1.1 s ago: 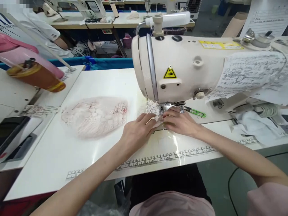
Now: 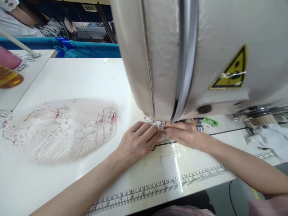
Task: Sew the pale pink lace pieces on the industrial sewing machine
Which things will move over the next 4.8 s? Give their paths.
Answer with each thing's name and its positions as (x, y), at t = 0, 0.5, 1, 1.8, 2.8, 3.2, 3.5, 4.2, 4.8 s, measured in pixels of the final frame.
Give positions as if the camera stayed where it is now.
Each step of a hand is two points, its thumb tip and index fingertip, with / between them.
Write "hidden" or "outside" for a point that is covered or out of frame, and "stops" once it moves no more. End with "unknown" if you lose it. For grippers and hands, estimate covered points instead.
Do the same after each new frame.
pale pink lace piece: (155, 126) (155, 127) (160, 130) (162, 131) (150, 121) (150, 120) (149, 119) (150, 121) (150, 122)
left hand: (156, 133)/(161, 134) (156, 135)/(164, 127) (157, 136)/(164, 128) (160, 136)/(165, 127) (160, 134)/(166, 125) (158, 135)/(163, 130) (158, 133)/(163, 131) (154, 133)/(162, 126) (157, 135)/(161, 124)
right hand: (171, 132)/(163, 132) (171, 132)/(164, 133) (172, 130)/(165, 133) (174, 130)/(166, 131) (175, 124)/(166, 126) (172, 128)/(164, 129) (168, 129)/(163, 130) (167, 132)/(160, 136) (170, 130)/(162, 132)

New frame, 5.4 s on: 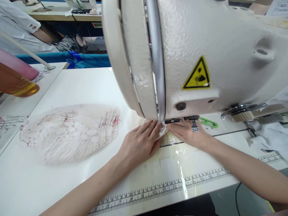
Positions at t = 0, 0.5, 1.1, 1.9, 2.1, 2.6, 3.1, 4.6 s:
pale pink lace piece: (152, 124) (147, 122) (146, 120) (145, 120) (144, 119) (144, 120) (142, 120) (139, 115)
left hand: (160, 136)/(161, 125) (159, 138)/(166, 128) (153, 135)/(161, 128) (154, 136)/(162, 129) (154, 135)/(163, 128) (157, 134)/(162, 126) (162, 136)/(164, 125) (162, 133)/(160, 123)
right hand: (171, 127)/(168, 125) (175, 123)/(166, 126) (170, 129)/(160, 130) (169, 131)/(161, 135) (170, 132)/(161, 136) (170, 130)/(163, 134) (173, 127)/(164, 129) (165, 137)/(162, 124)

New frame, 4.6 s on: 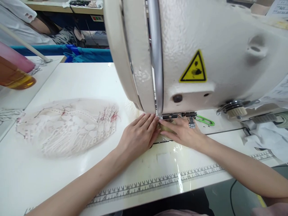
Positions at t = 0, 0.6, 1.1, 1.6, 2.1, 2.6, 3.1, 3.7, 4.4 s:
pale pink lace piece: (68, 127) (68, 127) (68, 127) (67, 131) (167, 160) (157, 153) (152, 144) (151, 143) (152, 139)
left hand: (160, 129)/(159, 119) (160, 129)/(158, 118) (156, 132)/(157, 118) (59, 141)/(71, 126) (173, 165)/(175, 149) (163, 141)/(166, 126) (162, 133)/(163, 120) (161, 133)/(163, 120) (156, 181)/(159, 148)
right hand: (162, 133)/(160, 120) (166, 129)/(164, 120) (191, 119)/(195, 125) (192, 115)/(197, 124) (178, 127)/(168, 128) (178, 125)/(168, 129) (178, 125)/(167, 123) (176, 124)/(166, 122) (175, 124)/(167, 125)

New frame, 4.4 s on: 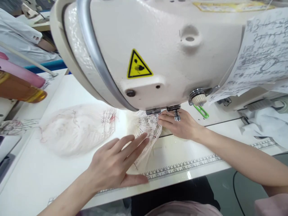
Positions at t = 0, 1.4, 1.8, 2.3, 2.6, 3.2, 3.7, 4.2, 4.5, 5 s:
pale pink lace piece: (145, 136) (146, 128) (147, 128) (148, 126) (147, 124) (145, 123) (143, 123) (145, 122) (144, 122) (143, 120)
left hand: (151, 173)/(152, 143) (147, 132)/(157, 122) (146, 132)/(156, 121) (149, 132)/(157, 119) (150, 131)/(157, 119) (146, 133)/(156, 122) (143, 130)/(153, 120) (149, 130)/(152, 119) stops

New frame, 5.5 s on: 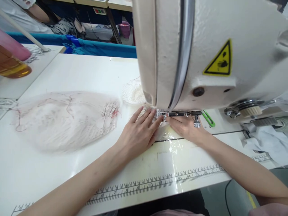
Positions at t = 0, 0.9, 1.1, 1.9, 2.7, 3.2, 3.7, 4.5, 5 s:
pale pink lace piece: (151, 116) (150, 118) (150, 120) (147, 120) (149, 118) (150, 120) (151, 120) (153, 121) (152, 122)
left hand: (158, 129)/(162, 117) (155, 129)/(158, 126) (152, 130)/(156, 128) (157, 135)/(150, 142) (156, 136)/(155, 136) (154, 138)/(164, 122) (156, 137)/(165, 122) (158, 136)/(165, 120) (157, 137)/(166, 119)
right hand: (174, 120)/(168, 119) (171, 124)/(164, 125) (169, 127)/(165, 129) (161, 140)/(162, 143) (163, 139)/(160, 142) (160, 140)/(160, 141) (164, 138)/(162, 139) (170, 130)/(166, 133) (175, 124)/(169, 128)

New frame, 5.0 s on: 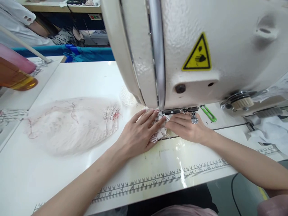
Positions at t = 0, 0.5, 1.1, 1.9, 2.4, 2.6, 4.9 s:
pale pink lace piece: (152, 122) (146, 117) (143, 115) (142, 113) (141, 111) (140, 111) (135, 116)
left hand: (157, 135)/(165, 118) (158, 131)/(161, 125) (157, 127)/(159, 123) (156, 128)/(163, 118) (157, 126)/(163, 116) stops
right hand: (174, 122)/(169, 126) (170, 127)/(162, 131) (170, 125)/(161, 128) (169, 119)/(165, 120) (168, 116)/(164, 117) (169, 117)/(166, 116) (175, 121)/(165, 115)

